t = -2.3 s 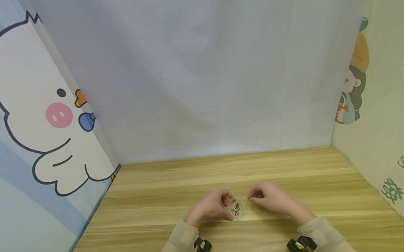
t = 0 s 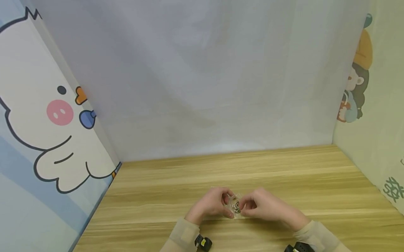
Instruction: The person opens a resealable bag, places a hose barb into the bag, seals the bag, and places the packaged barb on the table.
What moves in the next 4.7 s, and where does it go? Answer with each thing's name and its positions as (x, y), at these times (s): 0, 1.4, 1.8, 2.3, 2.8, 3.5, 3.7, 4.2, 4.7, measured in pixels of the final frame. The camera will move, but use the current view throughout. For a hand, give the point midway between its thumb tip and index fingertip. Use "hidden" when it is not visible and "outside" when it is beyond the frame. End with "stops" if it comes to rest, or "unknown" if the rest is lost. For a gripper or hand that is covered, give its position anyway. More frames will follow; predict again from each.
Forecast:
clear resealable bag with small metal parts: (235, 206) (235, 206) (235, 206) (233, 206) (232, 205) (232, 213) (233, 215) (237, 213) (237, 211)
left hand: (230, 203) (228, 203) (228, 203) (228, 203) (229, 195) (232, 189) stops
right hand: (236, 208) (233, 214) (232, 213) (235, 212) (239, 208) (247, 201) (247, 199) (249, 192) (247, 192)

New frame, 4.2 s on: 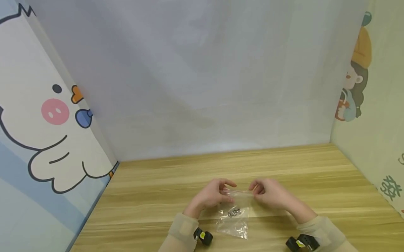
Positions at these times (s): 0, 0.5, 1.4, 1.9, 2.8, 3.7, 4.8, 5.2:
clear resealable bag with small metal parts: (235, 212) (235, 210) (234, 204) (234, 202) (237, 195) (238, 185) (237, 187) (240, 190)
left hand: (231, 190) (230, 188) (227, 180) (227, 179) (224, 171) (224, 169) (226, 170) (230, 172)
right hand: (247, 191) (245, 191) (245, 188) (245, 186) (246, 176) stops

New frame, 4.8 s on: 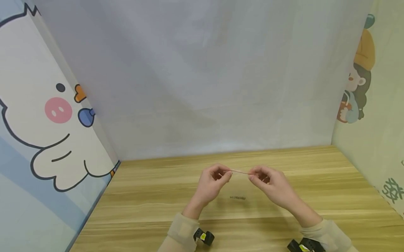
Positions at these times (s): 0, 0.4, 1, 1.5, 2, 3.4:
clear resealable bag with small metal parts: (238, 188) (242, 191) (241, 193) (243, 194) (244, 197) (243, 197)
left hand: (228, 171) (231, 172) (234, 174) (237, 178) (238, 181) (231, 182)
right hand: (244, 173) (246, 174) (243, 176) (243, 180) (243, 182) (246, 184)

